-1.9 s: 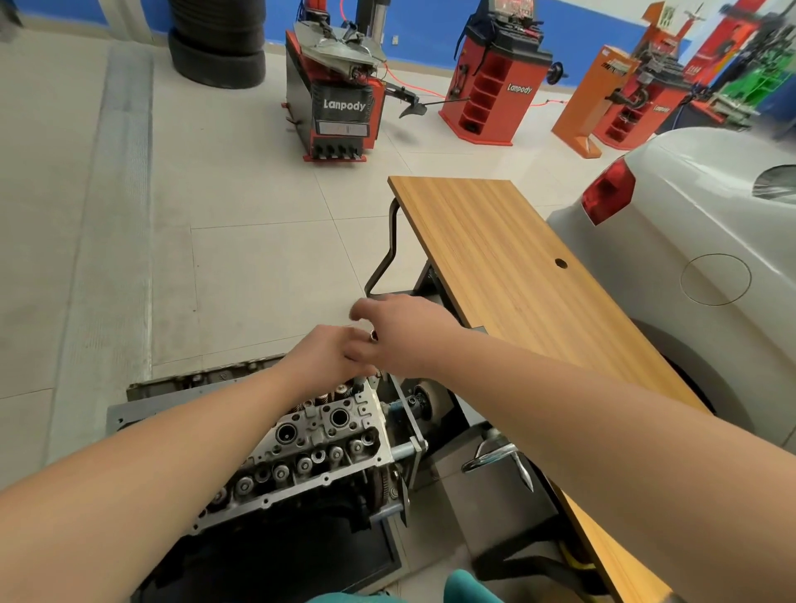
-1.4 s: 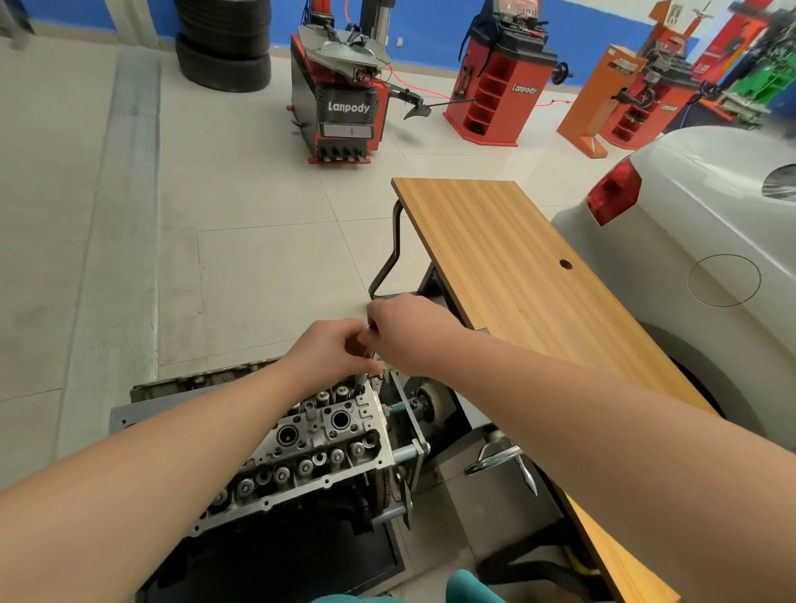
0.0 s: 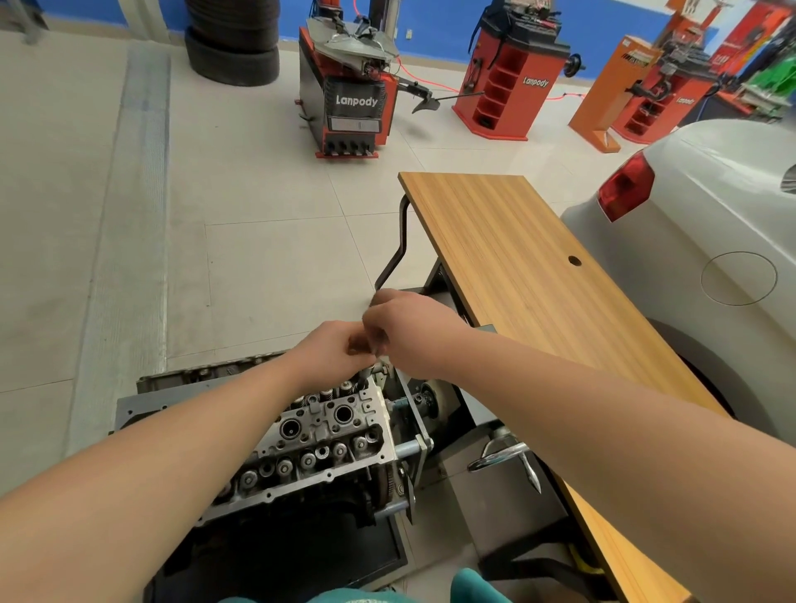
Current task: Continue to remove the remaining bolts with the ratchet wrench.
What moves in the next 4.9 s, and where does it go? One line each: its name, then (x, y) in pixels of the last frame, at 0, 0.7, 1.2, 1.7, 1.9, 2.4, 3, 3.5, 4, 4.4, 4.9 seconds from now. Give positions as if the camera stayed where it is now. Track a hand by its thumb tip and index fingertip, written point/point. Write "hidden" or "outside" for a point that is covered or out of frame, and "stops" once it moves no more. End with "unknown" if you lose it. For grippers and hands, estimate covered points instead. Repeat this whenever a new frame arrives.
steel socket extension bar: (374, 346) (376, 336) (376, 340) (375, 335) (375, 345) (375, 332) (375, 337) (375, 343) (379, 333) (380, 337) (323, 353)
left hand: (373, 359)/(378, 358) (376, 362)/(383, 351) (379, 354)/(380, 357) (385, 366)/(382, 349) (373, 355)/(381, 352) (378, 349)/(370, 355) (379, 358)/(381, 348) (372, 367)/(373, 355) (370, 394)/(355, 384) (368, 399)/(363, 377) (269, 383)/(280, 376)
right hand: (392, 339)/(375, 340) (390, 334)/(377, 330) (378, 348)/(365, 340) (363, 327)/(379, 322) (384, 341)/(370, 343) (351, 338)/(360, 331) (383, 325)/(374, 323) (376, 318)/(369, 316) (386, 296)/(382, 295) (387, 298)/(382, 296) (326, 322)/(324, 312)

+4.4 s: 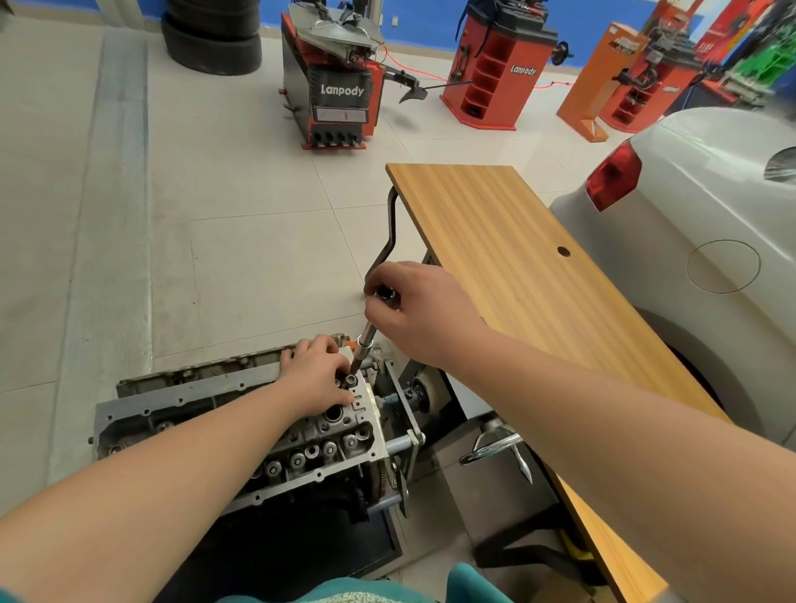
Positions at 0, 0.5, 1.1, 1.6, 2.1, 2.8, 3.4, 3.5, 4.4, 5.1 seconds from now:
steel socket extension bar: (367, 334) (309, 353) (303, 364) (298, 364) (293, 363) (314, 352) (307, 358) (307, 357) (309, 357) (313, 360)
ratchet wrench with red and black handle: hidden (436, 341) (436, 341) (436, 341) (436, 341) (436, 341) (476, 366) (475, 366) (393, 383) (377, 416)
left hand: (357, 396)/(352, 374) (255, 383)/(267, 375) (266, 396)/(269, 373) (268, 393)/(272, 369) (267, 392)/(271, 368) (337, 345)/(331, 365) (331, 335)/(320, 368) (330, 334)/(321, 368) (326, 351)/(334, 362) (320, 357)/(329, 369)
right hand: (373, 294)/(368, 293) (311, 321)/(308, 310) (300, 338)/(307, 329) (290, 336)/(294, 324) (286, 330)/(299, 326) (374, 333)/(373, 327) (472, 372)/(470, 355) (473, 371)/(469, 361) (310, 324)/(341, 374) (300, 335)/(327, 390)

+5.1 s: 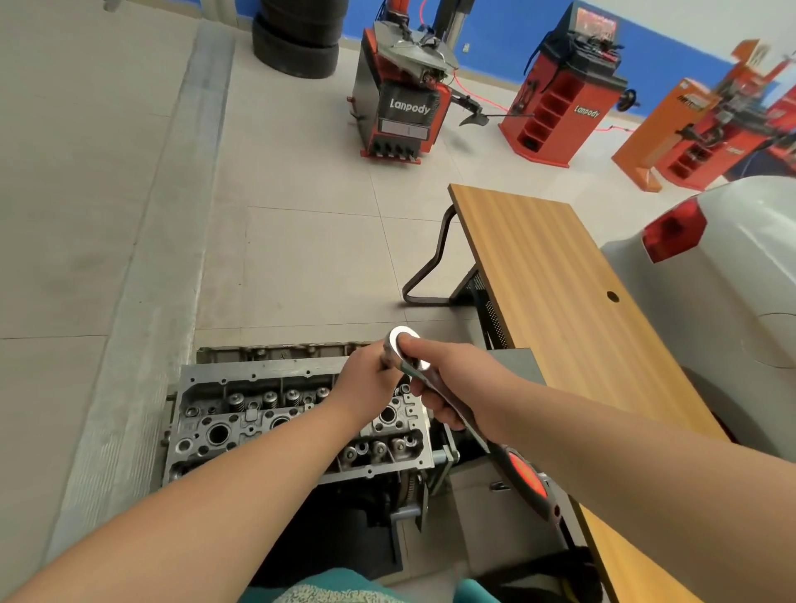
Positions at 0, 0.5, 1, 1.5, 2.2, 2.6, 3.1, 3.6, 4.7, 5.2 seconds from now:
ratchet wrench with red and black handle: (473, 425) (463, 391) (437, 448) (444, 445) (477, 431) (454, 306) (485, 411) (491, 391) (503, 424) (548, 401)
left hand: (395, 359)/(402, 372) (395, 363)/(396, 377) (392, 369)/(405, 382) (400, 373)/(413, 350) (418, 372)/(412, 333) (388, 370)/(391, 334) (391, 372)/(398, 354) (383, 372)/(394, 356) (388, 367)/(408, 361) (390, 367)/(394, 362)
right hand: (397, 336)/(411, 391) (390, 336)/(418, 386) (389, 339)/(391, 393) (383, 409)/(377, 380) (422, 395)/(407, 389) (426, 324)/(388, 314) (411, 370)/(407, 351) (413, 366)/(412, 347) (403, 348)/(388, 354) (493, 369)/(469, 332)

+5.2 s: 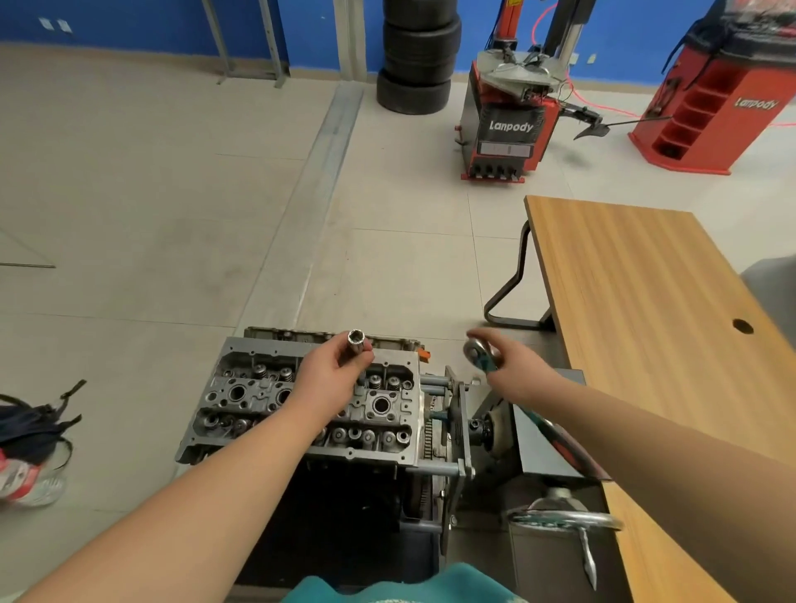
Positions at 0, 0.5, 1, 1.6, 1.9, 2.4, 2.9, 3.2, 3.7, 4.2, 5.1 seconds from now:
ratchet wrench with red and black handle: (535, 413) (576, 454) (565, 438) (524, 380) (524, 380) hidden hidden hidden hidden hidden hidden
left hand: (369, 353)/(371, 347) (367, 351)/(370, 350) (368, 351)/(369, 350) (367, 361)/(373, 353) (352, 358)/(351, 360) (357, 365)/(356, 349) (359, 360)/(357, 348) (362, 351)/(357, 346) (362, 361)/(368, 346) (361, 352)/(363, 347) (362, 351)/(362, 352)
right hand: (490, 375)/(468, 332) (565, 420)/(527, 373) (540, 412)/(541, 363) (362, 321)/(376, 329) (337, 330)/(361, 324) (341, 324)/(364, 332) (342, 322)/(373, 332) (327, 330)/(346, 323) (352, 324)/(368, 323) (365, 334)/(350, 339) (335, 334)/(338, 324)

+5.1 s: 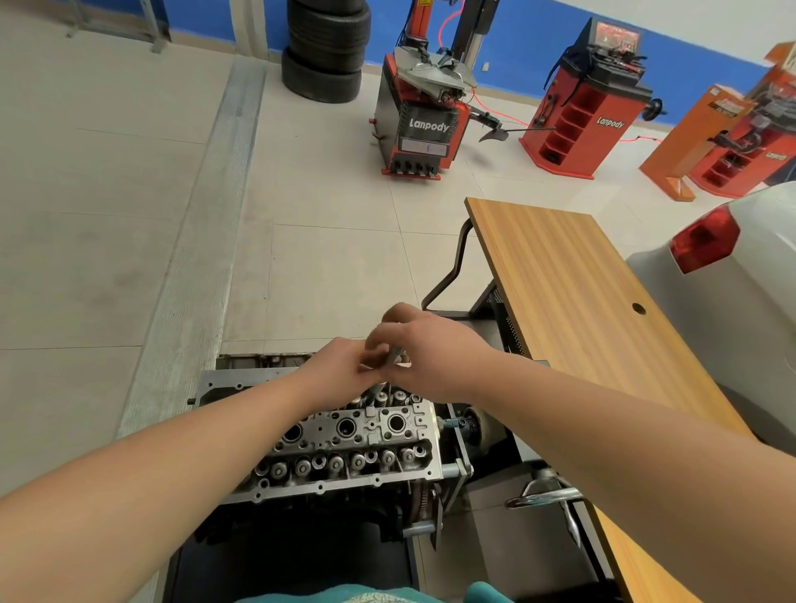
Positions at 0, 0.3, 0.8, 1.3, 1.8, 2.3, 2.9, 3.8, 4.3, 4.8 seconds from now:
left hand: (386, 373)/(389, 375) (386, 378)/(394, 374) (392, 382)/(388, 373) (394, 385)/(392, 370) (383, 379)/(394, 376) (390, 377)/(392, 372) (387, 379)/(392, 370) (386, 385)/(381, 375) (397, 388)/(389, 370) (389, 384)/(397, 375)
right hand: (380, 363)/(374, 350) (404, 362)/(384, 362) (372, 365)/(376, 348) (393, 350)/(389, 346) (407, 365)/(387, 371) (378, 361)/(379, 340) (397, 345)/(387, 347) (382, 357)/(367, 357) (380, 343)/(394, 341) (408, 349)/(392, 358)

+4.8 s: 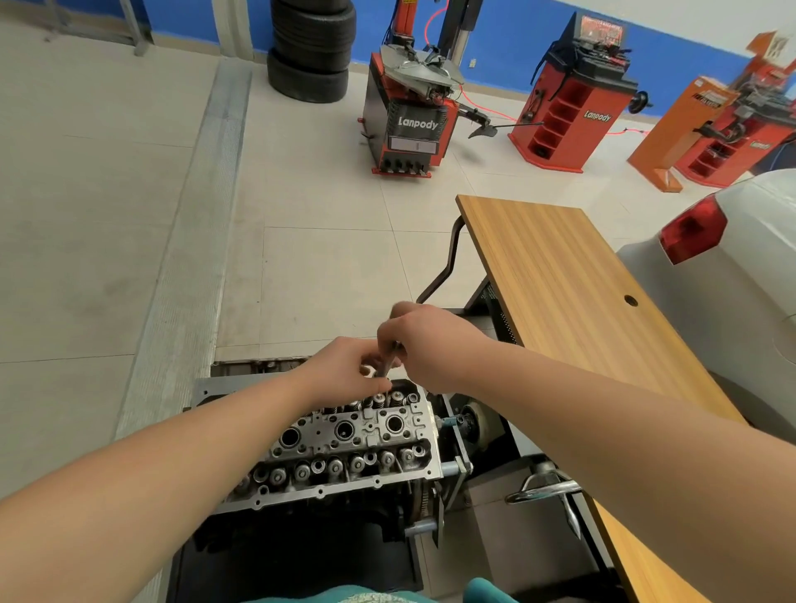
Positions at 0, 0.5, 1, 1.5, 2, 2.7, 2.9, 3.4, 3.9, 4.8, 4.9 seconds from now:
steel socket extension bar: (387, 362) (383, 368) (396, 353) (382, 357) (322, 365) (324, 360) (325, 360) (321, 368) (309, 368) (317, 367) (319, 367)
ratchet wrench with red and black handle: hidden hidden hidden hidden (475, 394) (475, 394) (475, 394) (475, 394) (588, 417) (557, 426) (495, 438)
left hand: (385, 385)/(393, 376) (365, 401)/(376, 385) (366, 419)/(366, 396) (328, 370)/(337, 364) (316, 391)/(328, 371) (318, 381)/(327, 378) (325, 391)/(331, 383) (343, 364)/(342, 372) (330, 361)/(338, 368) (339, 363)/(341, 371) (340, 366)/(345, 368)
right hand: (403, 350)/(388, 359) (407, 346)/(384, 355) (418, 321)/(400, 327) (386, 325)/(369, 311) (328, 344)/(315, 335) (325, 343)/(317, 331) (318, 356)/(319, 344) (461, 359)/(463, 338) (521, 407)/(525, 385) (383, 340)/(394, 373) (350, 343)/(368, 380)

